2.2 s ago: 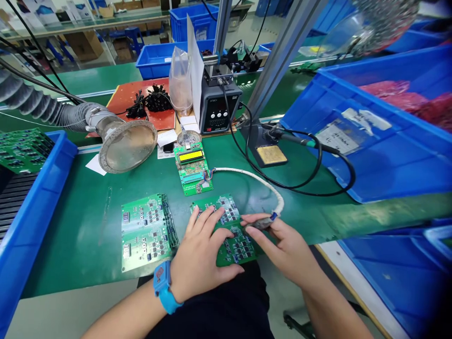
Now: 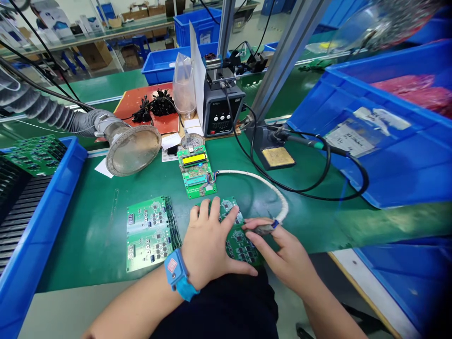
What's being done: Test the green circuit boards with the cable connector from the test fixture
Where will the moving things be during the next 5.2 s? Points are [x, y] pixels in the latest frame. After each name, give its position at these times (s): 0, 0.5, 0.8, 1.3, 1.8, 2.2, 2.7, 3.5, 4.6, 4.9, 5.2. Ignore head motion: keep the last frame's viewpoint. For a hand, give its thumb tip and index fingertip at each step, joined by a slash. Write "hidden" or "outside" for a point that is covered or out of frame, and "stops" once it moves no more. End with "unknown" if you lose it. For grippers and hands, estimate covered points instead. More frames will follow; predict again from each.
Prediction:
test connector on white cable: [265, 229] [265, 229] [265, 230] [265, 206] [248, 195] [248, 197] [245, 196] [246, 197] [246, 197] [247, 197] [268, 220]
green circuit board panel: [225, 236] [225, 236] [226, 238] [191, 237] [151, 235] stops
left hand: [265, 277]/[239, 207] [242, 295]/[222, 207] [243, 297]/[223, 207] [196, 284]/[194, 203] [220, 277]/[213, 221] [239, 279]/[232, 234] [241, 278]/[234, 236] [238, 271]/[240, 264] [238, 278]/[228, 254] [240, 277]/[234, 246] [239, 278]/[234, 248]
right hand: [250, 230]/[245, 227] [250, 231]/[246, 228] [250, 232]/[246, 229] [248, 208]/[244, 203] [234, 198]/[232, 196] [235, 199]/[233, 197] [234, 198]/[232, 198] [234, 199]/[231, 198] [235, 199]/[232, 199] [234, 198]/[232, 198] [250, 220]/[246, 217]

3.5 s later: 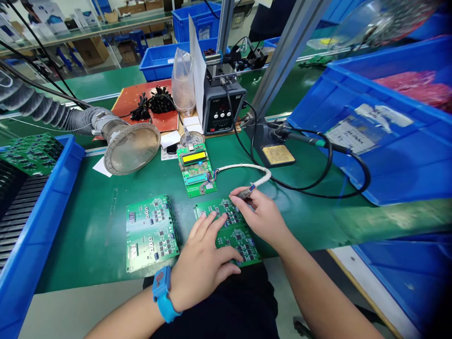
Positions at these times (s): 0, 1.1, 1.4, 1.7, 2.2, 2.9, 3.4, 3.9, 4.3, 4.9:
test connector on white cable: [245, 194] [245, 194] [246, 194] [267, 216] [266, 226] [265, 230] stops
left hand: [238, 268]/[240, 260] [238, 275]/[228, 251] [240, 274]/[234, 243] [239, 274]/[234, 245] unknown
right hand: [234, 196]/[230, 196] [234, 197]/[231, 197] [233, 196]/[231, 195] [249, 217]/[245, 214] [252, 228]/[247, 225] [249, 231]/[246, 229] stops

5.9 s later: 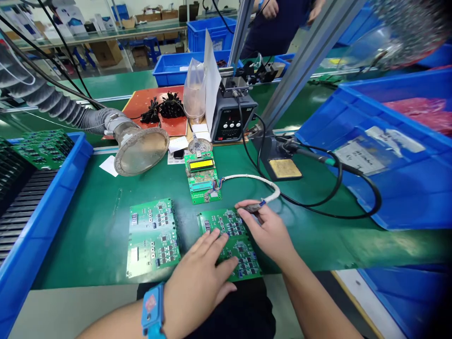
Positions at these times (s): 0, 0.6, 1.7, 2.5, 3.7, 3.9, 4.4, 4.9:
test connector on white cable: [254, 207] [251, 207] [251, 207] [251, 206] [266, 241] stops
left hand: [237, 288]/[238, 260] [231, 283]/[236, 260] [228, 280]/[225, 272] [232, 283]/[233, 260] [230, 280]/[236, 257] [231, 281]/[236, 257] [243, 287]/[238, 237] [240, 297]/[227, 225]
right hand: [240, 208]/[237, 206] [239, 207]/[236, 207] [239, 209]/[236, 206] [239, 209]/[237, 207] [253, 243]/[250, 237] stops

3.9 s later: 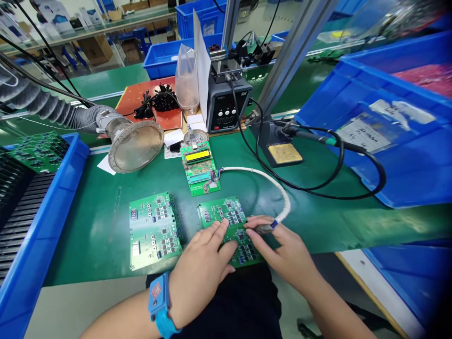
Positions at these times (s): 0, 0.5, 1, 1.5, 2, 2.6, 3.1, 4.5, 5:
test connector on white cable: [265, 228] [266, 228] [265, 227] [267, 227] [267, 227] [275, 217] [251, 195] [249, 197] [241, 193]
green circuit board panel: [229, 233] [229, 233] [229, 233] [229, 233] [229, 232] [217, 238] [160, 232] stops
left hand: [231, 268]/[235, 245] [243, 274]/[236, 226] [241, 283]/[225, 215] [241, 280]/[222, 208] [240, 280]/[222, 207] [224, 288]/[214, 205] [200, 271]/[188, 214] [238, 251]/[239, 237] unknown
right hand: [251, 229]/[248, 227] [252, 231]/[248, 227] [252, 229]/[247, 225] [252, 229]/[249, 226] [252, 229]/[248, 226] [255, 217]/[251, 213] [238, 197]/[236, 194] [239, 199]/[239, 197] [230, 202]/[233, 198]

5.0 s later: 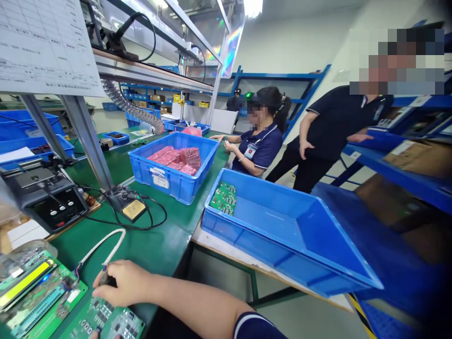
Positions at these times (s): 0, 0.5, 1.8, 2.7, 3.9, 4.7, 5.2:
test connector on white cable: [103, 277] [106, 276] [126, 288] [125, 292] [127, 292] [124, 293] [124, 294]
green circuit board panel: [106, 324] [106, 324] [106, 324] [106, 324] [99, 338] outside outside
right hand: [93, 300]/[95, 292] [95, 293]/[95, 292] [116, 303]/[115, 302] [115, 308]/[113, 309] [117, 308]/[114, 307] [112, 312]/[113, 308] [113, 310]/[112, 308]

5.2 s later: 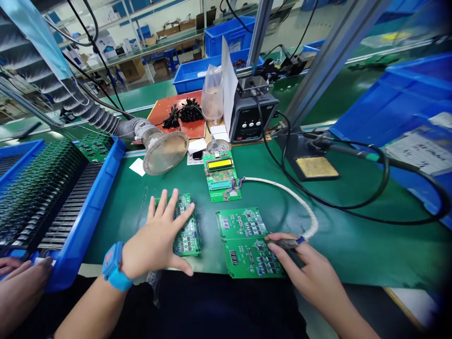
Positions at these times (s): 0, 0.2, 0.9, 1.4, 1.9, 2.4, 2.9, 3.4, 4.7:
test connector on white cable: [288, 243] [289, 244] [305, 237] [282, 213] [270, 210] stops
green circuit board panel: [248, 242] [248, 242] [247, 244] [184, 226] [180, 230] stops
left hand: [193, 277]/[195, 206] [250, 307]/[239, 244] [250, 295]/[238, 216] [179, 261]/[177, 197] [273, 311]/[276, 290] [263, 284]/[267, 273] [266, 286]/[265, 272] [261, 286]/[256, 269] [260, 284]/[263, 275]
right hand: [273, 243]/[268, 238] [274, 244]/[269, 240] [289, 233]/[286, 228] [267, 212]/[264, 206] [258, 212]/[255, 207] [256, 210]/[256, 210] stops

